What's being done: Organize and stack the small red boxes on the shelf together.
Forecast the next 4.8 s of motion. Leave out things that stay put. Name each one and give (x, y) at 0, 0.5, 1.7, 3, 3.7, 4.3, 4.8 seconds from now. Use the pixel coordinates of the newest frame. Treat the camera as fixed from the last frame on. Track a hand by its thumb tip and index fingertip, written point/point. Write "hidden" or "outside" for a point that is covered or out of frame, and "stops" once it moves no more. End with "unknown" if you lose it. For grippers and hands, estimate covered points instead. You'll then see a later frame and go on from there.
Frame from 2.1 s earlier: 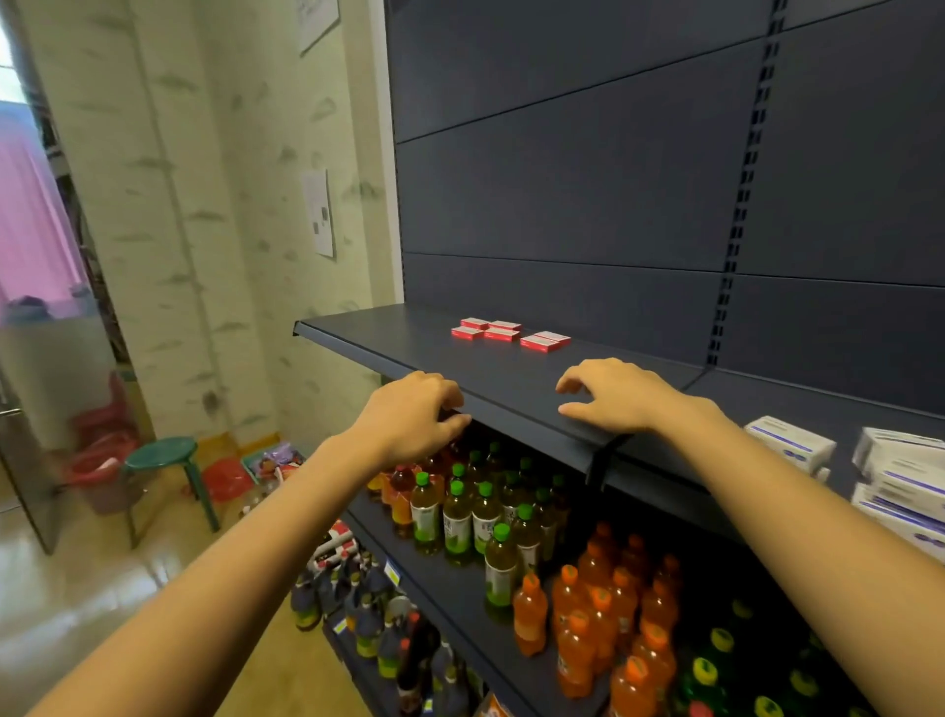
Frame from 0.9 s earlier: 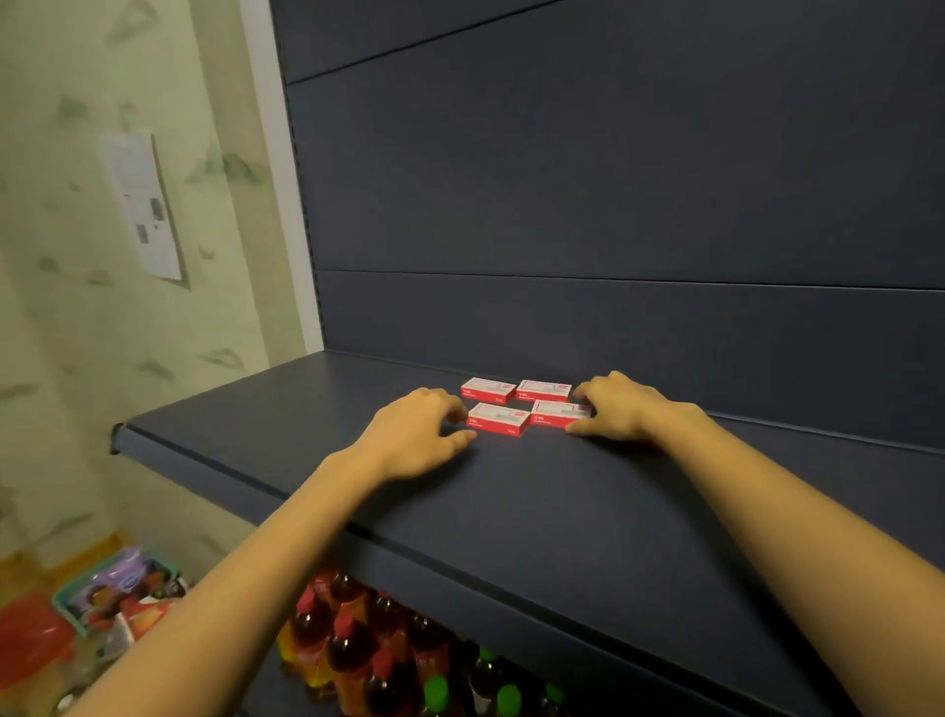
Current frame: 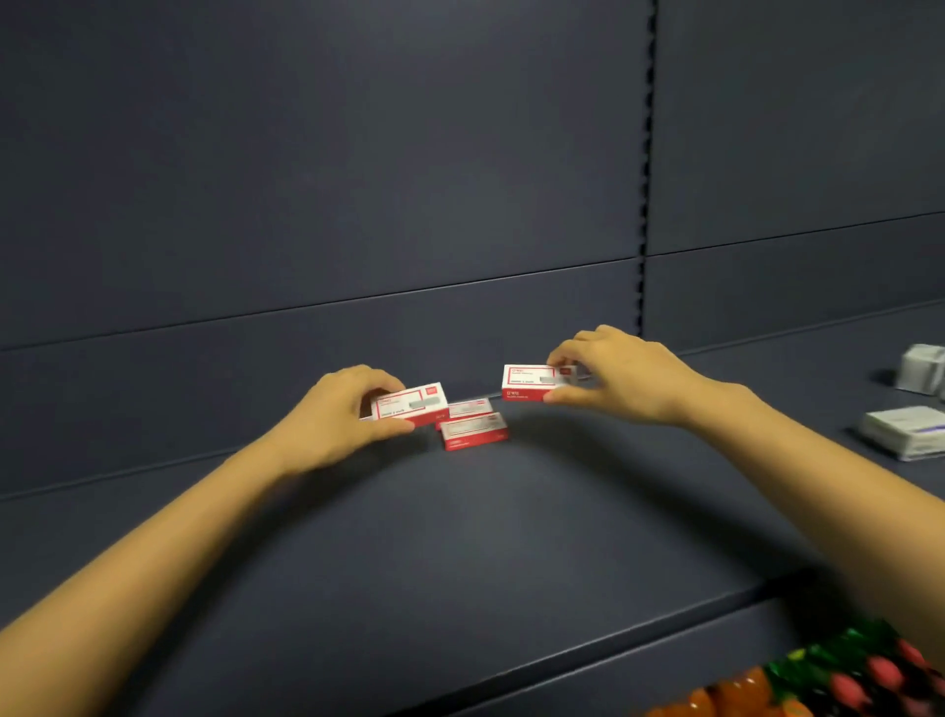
small red staple box: (409, 405) (745, 367) outside outside stops
small red staple box: (536, 381) (902, 352) outside hidden hidden hidden hidden
left hand: (415, 423)/(413, 391) (765, 393)/(748, 351) outside outside outside outside/(815, 655) (475, 524)/(424, 501)
right hand: (538, 391)/(543, 357) (917, 362)/(903, 328) outside outside outside (842, 511)/(766, 474) (528, 451)/(509, 408)

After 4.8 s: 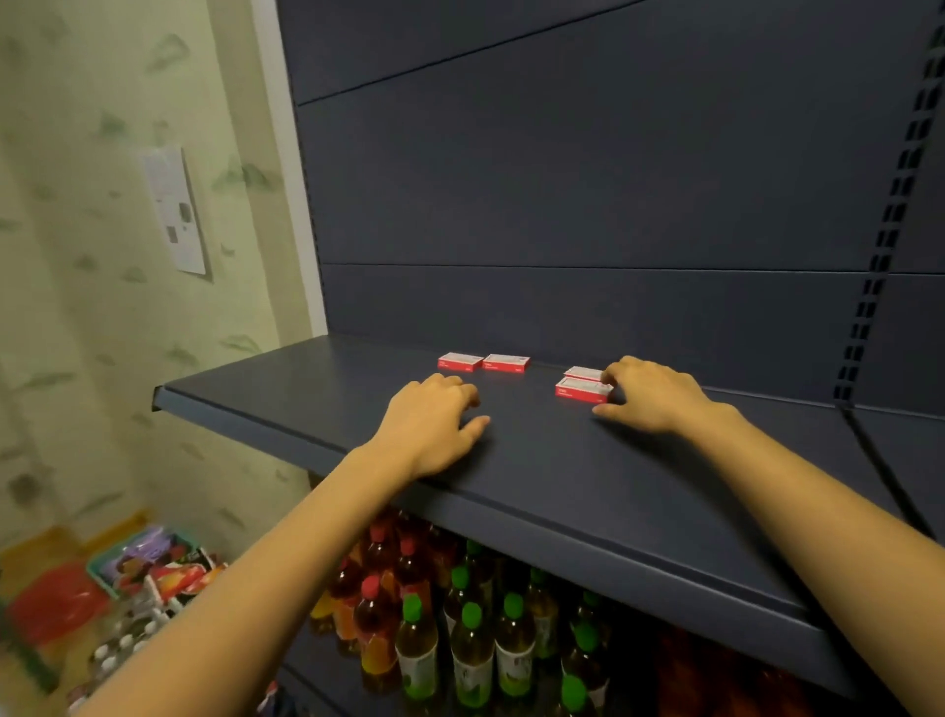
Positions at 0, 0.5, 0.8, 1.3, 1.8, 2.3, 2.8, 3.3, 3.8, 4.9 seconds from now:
small red staple box: (583, 389) (592, 393) (629, 381) (703, 424) outside hidden hidden hidden hidden hidden
small red staple box: (586, 374) (586, 374) (591, 378) (612, 381) (817, 428) outside hidden hidden hidden hidden
left hand: (490, 408)/(479, 389) (513, 360)/(511, 351) (558, 366)/(560, 351) (582, 376)/(592, 363) (752, 417)/(785, 394) outside unknown
right hand: (589, 406)/(601, 374) (589, 394)/(613, 379) (623, 380)/(648, 366) (690, 431)/(735, 413) outside unknown

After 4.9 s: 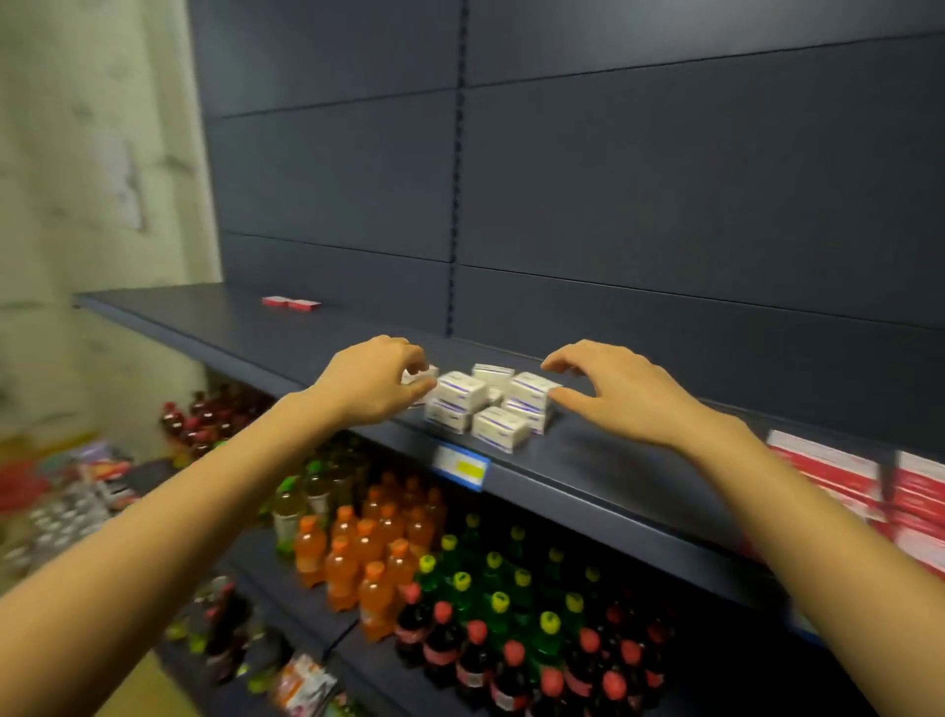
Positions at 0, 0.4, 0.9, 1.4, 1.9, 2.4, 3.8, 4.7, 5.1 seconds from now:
small red staple box: (276, 302) (276, 302) (276, 302) (276, 302) (276, 302) (274, 302) (337, 342) (695, 448) (789, 479)
small red staple box: (303, 305) (303, 305) (303, 305) (303, 305) (296, 304) (300, 297) (312, 376) (822, 575) outside
left hand: (441, 371)/(429, 361) (231, 358)/(225, 349) (151, 331)/(152, 323) (187, 300)/(189, 296) (216, 290)/(221, 287) (248, 291)/(260, 283) (299, 339)/(332, 323) (664, 454)/(698, 426) (773, 486)/(778, 444)
right hand: (548, 382)/(537, 356) (306, 360)/(308, 341) (214, 333)/(224, 321) (257, 301)/(266, 294) (282, 307)/(301, 298) (289, 297)/(305, 291) (299, 387)/(341, 367) (830, 600)/(909, 564) outside

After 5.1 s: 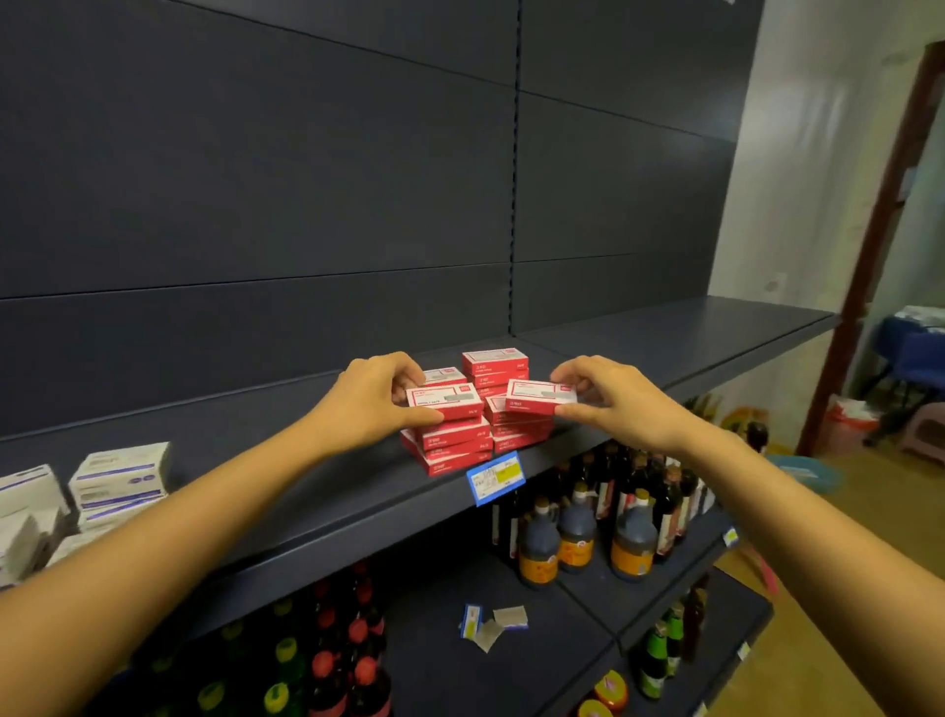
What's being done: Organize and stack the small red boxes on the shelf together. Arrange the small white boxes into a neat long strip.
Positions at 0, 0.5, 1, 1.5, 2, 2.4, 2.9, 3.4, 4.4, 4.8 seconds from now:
small white paper clip box: (27, 492) (27, 492) (27, 492) (27, 492) (27, 492) (23, 501) (3, 465) (26, 455) outside outside
small white paper clip box: (121, 473) (121, 473) (121, 473) (121, 473) (121, 473) (121, 467) (116, 406) (111, 438) outside outside
left hand: (443, 413)/(424, 382) (404, 374)/(402, 372) (105, 435)/(107, 434) outside outside outside/(20, 506) outside (19, 465)/(18, 441) outside outside
right hand: (553, 409)/(548, 379) (540, 397)/(530, 377) (338, 418)/(316, 400) (122, 459)/(110, 437) (91, 479)/(114, 436) (91, 480)/(116, 455) (102, 412)/(114, 395) (108, 443)/(114, 419) outside outside

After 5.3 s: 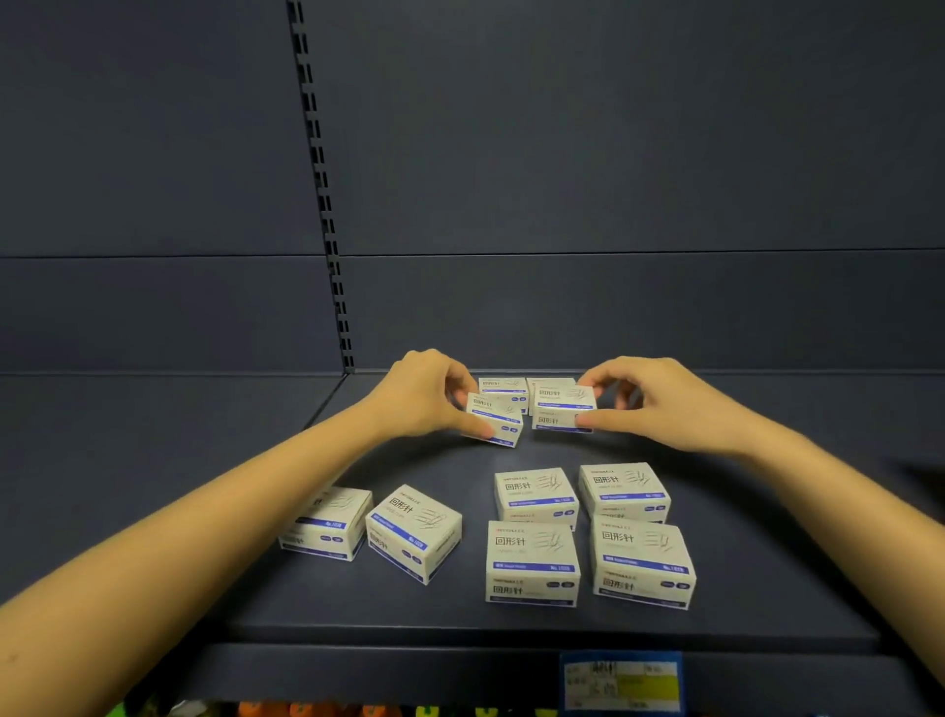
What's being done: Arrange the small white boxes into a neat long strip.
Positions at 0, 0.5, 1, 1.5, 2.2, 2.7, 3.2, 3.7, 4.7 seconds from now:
small white paper clip box: (413, 532) (413, 532) (413, 532) (416, 529) (499, 447) (502, 443) stops
small white paper clip box: (536, 497) (536, 497) (536, 497) (533, 494) (578, 429) (564, 442) stops
small white paper clip box: (325, 523) (325, 523) (325, 523) (325, 523) (325, 523) (325, 523) (325, 523) (387, 491) (505, 472)
small white paper clip box: (625, 491) (625, 491) (625, 491) (625, 491) (625, 491) (625, 491) (625, 491) (623, 490) (575, 472)
left hand: (497, 429)/(479, 399) (506, 427)/(483, 398) (474, 453)/(478, 429) (398, 548)/(429, 497) (498, 463)/(490, 425) (504, 457)/(488, 418) (311, 537)/(357, 465) (377, 521)/(399, 469) (508, 498)/(495, 448)
right hand: (573, 417)/(569, 388) (567, 425)/(570, 396) (569, 438)/(559, 423) (543, 512)/(528, 481) (588, 440)/(577, 406) (572, 453)/(569, 423) (643, 466)/(607, 441) (652, 514)/(611, 464) (590, 493)/(579, 452)

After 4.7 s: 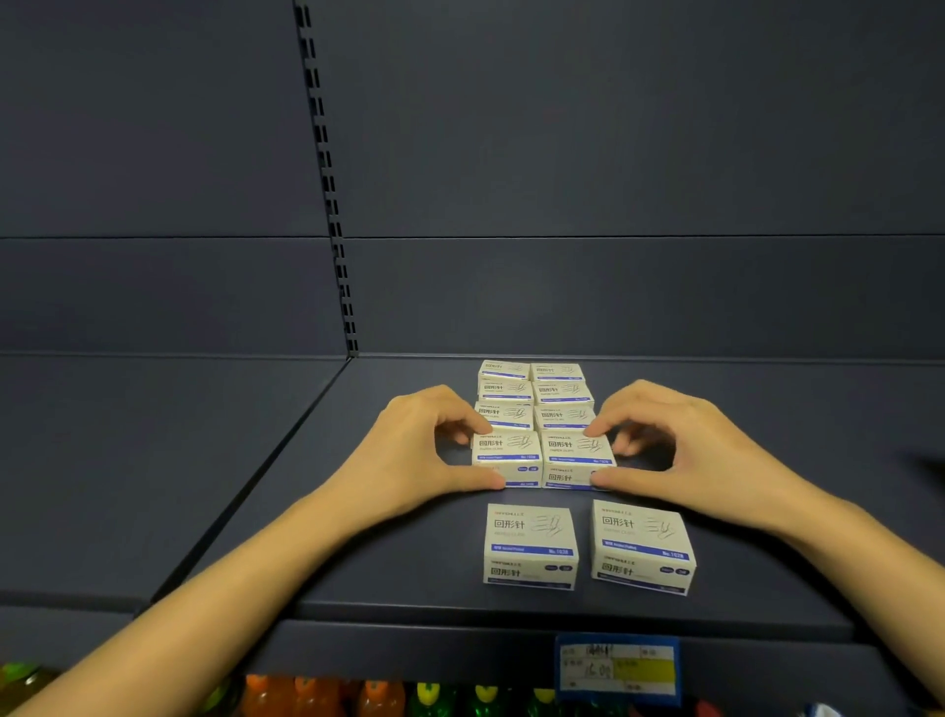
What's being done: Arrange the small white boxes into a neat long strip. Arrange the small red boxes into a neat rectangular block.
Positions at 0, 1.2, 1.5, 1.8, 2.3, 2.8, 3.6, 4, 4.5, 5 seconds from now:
small white paper clip box: (530, 545) (518, 511) (514, 504) (515, 504) (507, 505) stops
small white paper clip box: (642, 547) (599, 506) (594, 503) (594, 505) (586, 504) stops
left hand: (509, 483)/(497, 433) (500, 542)/(503, 479) (497, 533)/(502, 473) (496, 471)/(482, 434) (499, 390)/(534, 433) (479, 326)/(481, 338) (495, 331)/(505, 335) (630, 348)/(630, 356) outside outside
right hand: (592, 479)/(581, 438) (619, 541)/(606, 472) (621, 538)/(604, 474) (627, 491)/(608, 410) (598, 396)/(545, 411) (583, 330)/(576, 341) (585, 345)/(573, 353) (722, 395)/(696, 378) outside outside

